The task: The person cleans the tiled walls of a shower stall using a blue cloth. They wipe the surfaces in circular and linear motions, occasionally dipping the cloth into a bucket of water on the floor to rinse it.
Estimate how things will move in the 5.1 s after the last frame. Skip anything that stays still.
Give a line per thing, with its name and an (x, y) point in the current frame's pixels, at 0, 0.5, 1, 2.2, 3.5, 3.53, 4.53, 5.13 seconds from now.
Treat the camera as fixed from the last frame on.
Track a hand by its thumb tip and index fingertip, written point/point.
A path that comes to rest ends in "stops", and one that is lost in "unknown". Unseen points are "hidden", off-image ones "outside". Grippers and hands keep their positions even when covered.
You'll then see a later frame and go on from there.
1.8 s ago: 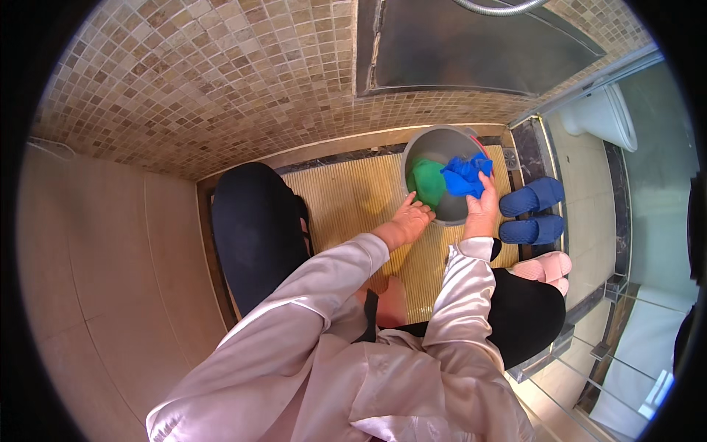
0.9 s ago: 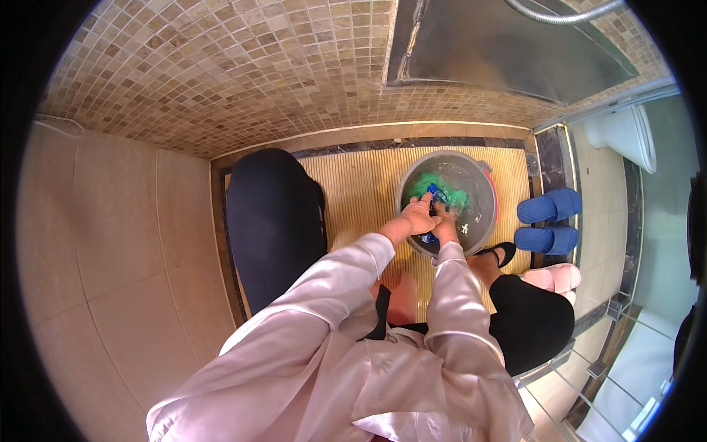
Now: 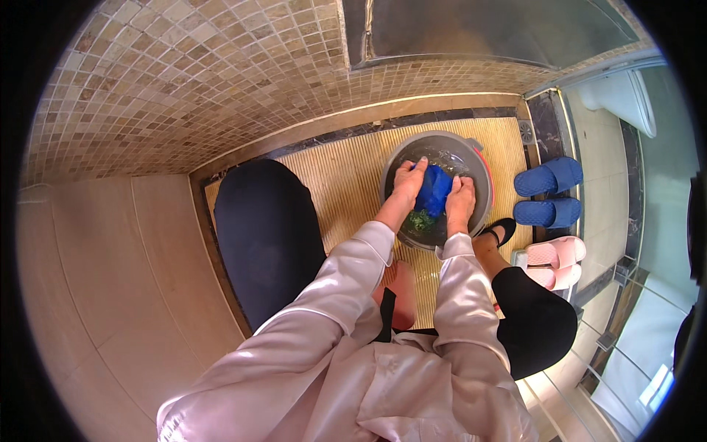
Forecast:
blue cloth: (434, 189) (424, 198) (421, 190) (414, 186) (421, 154) stops
green cloth: (419, 220) (419, 220) (419, 220) (419, 220) (428, 190) (426, 190) (422, 201) (430, 185)
left hand: (424, 161)/(419, 165) (425, 175)/(399, 168) (420, 162)/(422, 164) (420, 153)/(427, 164) (427, 153)/(439, 167) (427, 153)/(436, 167) (431, 182)/(424, 167) (422, 150)/(444, 162)
right hand: (454, 175)/(459, 177) (420, 191)/(426, 191) (427, 168)/(430, 176) (416, 165)/(411, 173) (428, 172)/(428, 170) (426, 172)/(427, 170) (422, 217)/(429, 200) (429, 190)/(442, 174)

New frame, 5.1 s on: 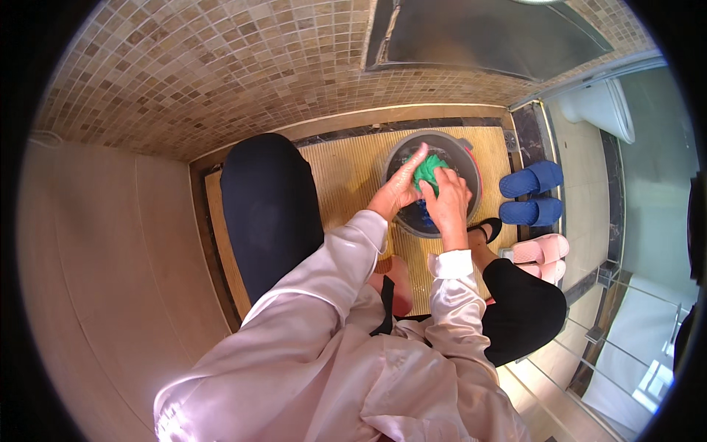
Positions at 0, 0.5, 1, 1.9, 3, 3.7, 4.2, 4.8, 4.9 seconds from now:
blue cloth: (425, 211) (425, 211) (425, 211) (425, 211) (422, 178) (427, 185) (425, 190) (418, 189) (423, 184)
green cloth: (430, 173) (435, 181) (434, 186) hidden (487, 192) stops
left hand: (422, 145)/(440, 158) (448, 169)/(432, 165) (441, 165)/(461, 161) (431, 175)/(426, 180) (410, 173)/(411, 160) (429, 157)/(431, 167) (420, 164)/(418, 172) (418, 170)/(409, 176) (417, 164)/(420, 177)
right hand: (427, 180)/(439, 167) (457, 172)/(434, 166) (436, 186)/(420, 185) (406, 199)/(412, 206) (417, 195)/(431, 180) (422, 172)/(425, 173) (435, 173)/(441, 183) (416, 191)/(421, 178) (419, 181)/(422, 170)

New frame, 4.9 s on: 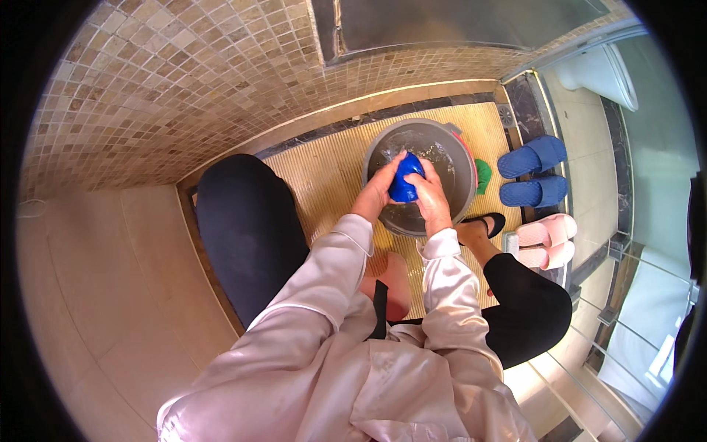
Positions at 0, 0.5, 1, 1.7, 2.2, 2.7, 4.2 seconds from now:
blue cloth: (407, 179) (405, 182) (396, 164) (416, 177) (423, 178) (421, 185) hidden
left hand: (401, 154)/(408, 166) (407, 161)/(414, 164) (410, 174)/(398, 151) (394, 135)/(425, 154) (429, 159)/(428, 157) (432, 165)/(428, 163) (409, 179)/(401, 160)
right hand: (404, 174)/(406, 162) (416, 157)/(420, 165) (413, 198)/(419, 183) (429, 162)/(432, 156) (456, 167)/(429, 164) (420, 177)/(412, 172) (382, 193)/(405, 184)

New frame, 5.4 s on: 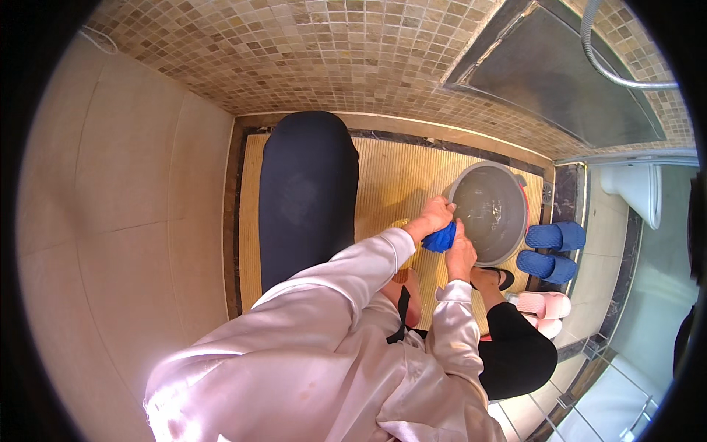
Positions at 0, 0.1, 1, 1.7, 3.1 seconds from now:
blue cloth: (440, 236) (449, 240) (443, 187) (378, 216) (402, 149)
left hand: (455, 206)/(448, 207) (463, 213)/(455, 212) (456, 157)/(451, 163) (380, 201)/(370, 214) (401, 143)/(399, 122)
right hand: (453, 242)/(461, 219) (462, 243)/(468, 224) (436, 184)/(446, 170) (370, 214)/(378, 210) (420, 139)/(417, 132)

